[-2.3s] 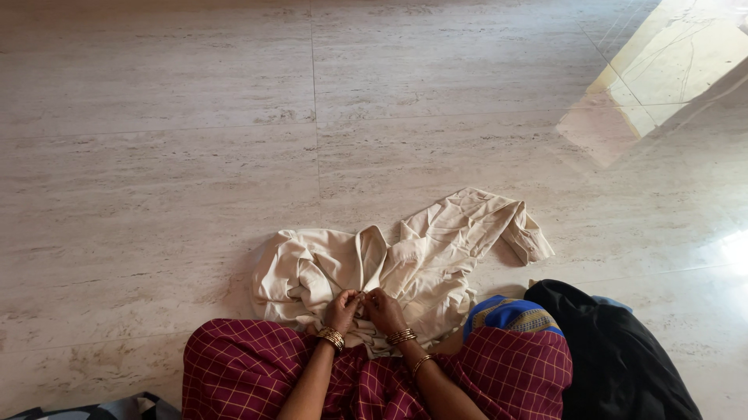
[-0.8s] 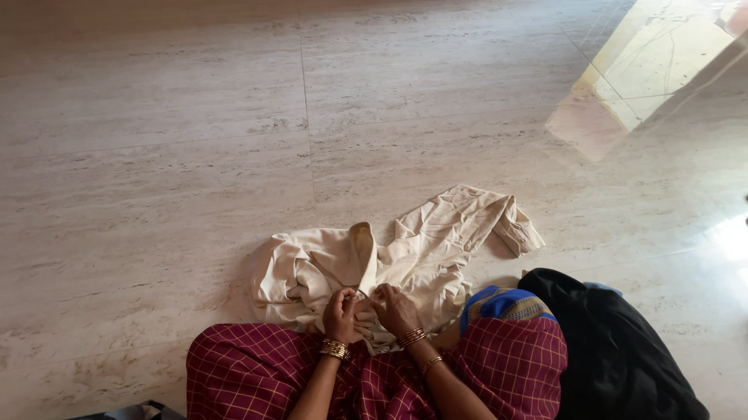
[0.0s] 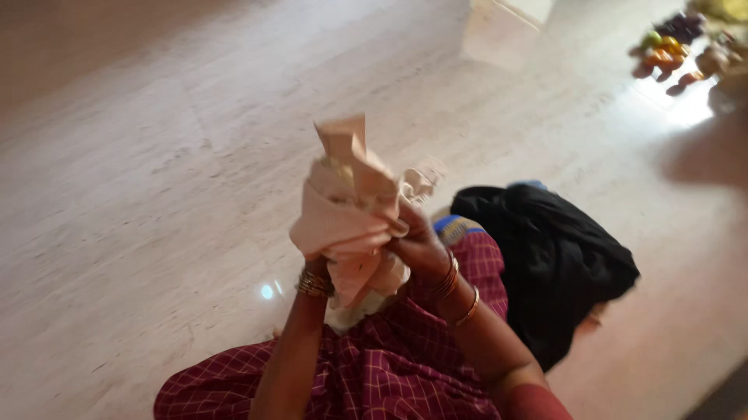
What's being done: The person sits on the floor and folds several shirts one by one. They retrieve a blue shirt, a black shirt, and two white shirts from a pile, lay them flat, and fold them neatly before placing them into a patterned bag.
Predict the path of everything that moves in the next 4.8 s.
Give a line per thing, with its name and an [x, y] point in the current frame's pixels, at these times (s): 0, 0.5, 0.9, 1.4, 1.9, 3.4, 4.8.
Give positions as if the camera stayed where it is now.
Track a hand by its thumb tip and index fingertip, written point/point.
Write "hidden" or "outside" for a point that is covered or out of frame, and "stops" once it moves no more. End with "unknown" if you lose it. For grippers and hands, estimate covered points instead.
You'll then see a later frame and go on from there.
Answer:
cream long-sleeved shirt: [354, 222] [662, 236] [561, 241] [547, 266] [547, 245] hidden [554, 241]
white shirt with chest pocket: hidden hidden hidden hidden hidden outside [413, 169]
left hand: [352, 217]/[352, 187] [563, 176]/[570, 150] [564, 223]/[571, 196] [539, 243]/[542, 220] [522, 283]/[527, 269] outside [298, 374]/[307, 346]
right hand: [380, 240]/[374, 200] [677, 201]/[693, 177] [602, 212]/[620, 201] [547, 233]/[557, 222] [550, 235]/[559, 226] [154, 406]/[138, 413] [306, 146]/[305, 131]

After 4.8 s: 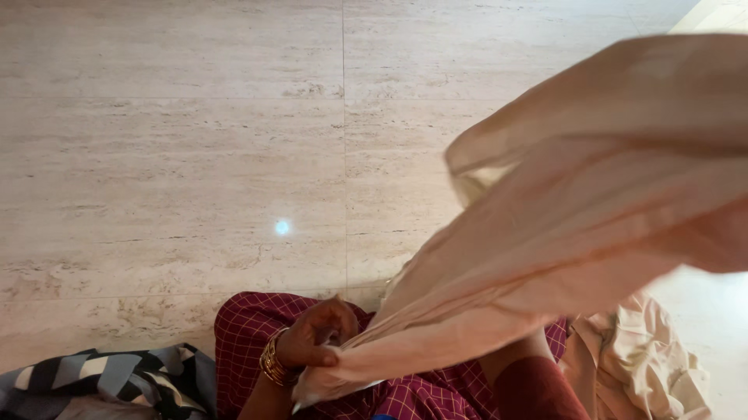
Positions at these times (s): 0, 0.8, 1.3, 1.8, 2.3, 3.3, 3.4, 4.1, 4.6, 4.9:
white shirt with chest pocket: [561, 222] [352, 177] [344, 177] [355, 185] [355, 190] [361, 195] [362, 197] [360, 198] [356, 194] [354, 190]
left hand: [337, 356]/[354, 332] [346, 259]/[331, 264] [329, 254]/[322, 242] [362, 269]/[362, 270] [367, 275]/[364, 273] [375, 287]/[373, 288] [374, 287]/[373, 288] [374, 287]/[373, 289] [373, 283]/[373, 283] [372, 280]/[370, 284]
right hand: [450, 137]/[454, 119] [406, 254]/[424, 242] [415, 255]/[416, 241] [401, 303]/[404, 304] [372, 271]/[373, 269] [376, 288]/[380, 285] [377, 286]/[380, 284] [377, 290]/[380, 289] [379, 289]/[380, 277] [374, 286]/[376, 282]

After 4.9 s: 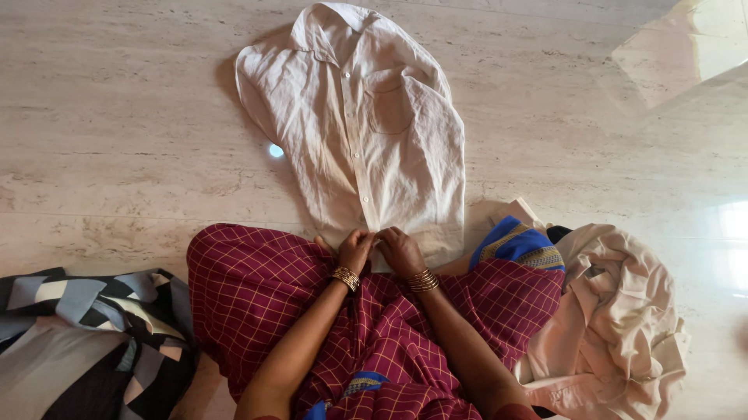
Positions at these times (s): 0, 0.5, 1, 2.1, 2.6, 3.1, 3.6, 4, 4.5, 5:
white shirt with chest pocket: [360, 131] [355, 130] [358, 138] [356, 140] [358, 150] [356, 156] [357, 156] [356, 154] [359, 157] [360, 169]
left hand: [372, 233]/[370, 236] [368, 218]/[363, 221] [369, 223]/[363, 224] [366, 221]/[363, 220] [364, 210]/[358, 210] [365, 217]/[359, 216] [362, 217]/[360, 216] [365, 218]/[362, 214] [360, 183]/[351, 187] [356, 216]/[354, 213]
right hand: [376, 242]/[378, 237] [375, 258]/[379, 255] [373, 223]/[376, 220] [370, 223]/[373, 219] [376, 231]/[374, 234] [368, 216]/[371, 215] [368, 218]/[373, 216] [371, 212]/[375, 213] [376, 228]/[378, 231] [363, 207]/[364, 204]

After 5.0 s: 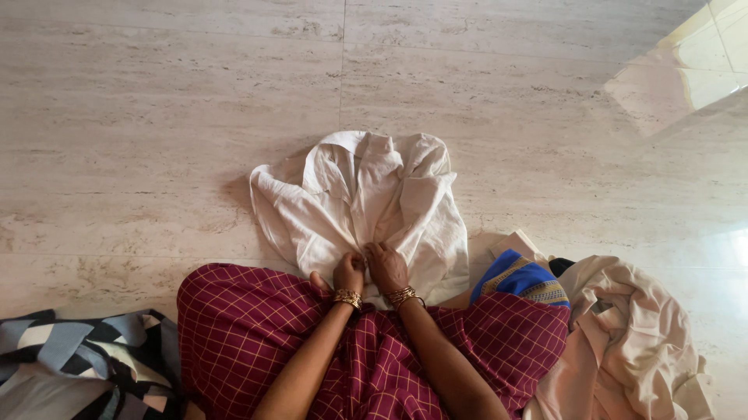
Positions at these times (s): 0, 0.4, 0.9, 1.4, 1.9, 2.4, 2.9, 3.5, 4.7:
right hand: [368, 252]/[368, 248] [374, 258]/[376, 258] [375, 266]/[374, 260] [376, 268]/[377, 268] [371, 259]/[376, 256] [371, 259]/[375, 257] [370, 261]/[376, 256] [369, 257]/[370, 252] [371, 259]/[374, 258]

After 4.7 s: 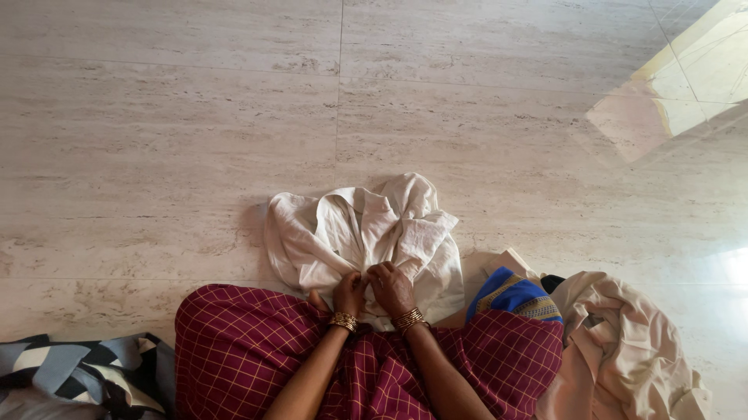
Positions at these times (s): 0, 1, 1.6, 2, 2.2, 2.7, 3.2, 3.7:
white shirt with chest pocket: [366, 243] [363, 245] [364, 241] [366, 241] [365, 248] [502, 297] outside [668, 373]
left hand: [367, 279]/[361, 276] [363, 278]/[359, 274] [359, 272]/[357, 269] [349, 261]/[346, 255] [353, 270]/[349, 257] [458, 249]/[456, 223] outside [665, 362]/[681, 336]
right hand: [370, 274]/[372, 273] [370, 281]/[372, 279] [372, 273]/[369, 263] [367, 295]/[366, 278] [379, 287]/[383, 269] [528, 306]/[530, 285] [744, 391]/outside [729, 400]/outside

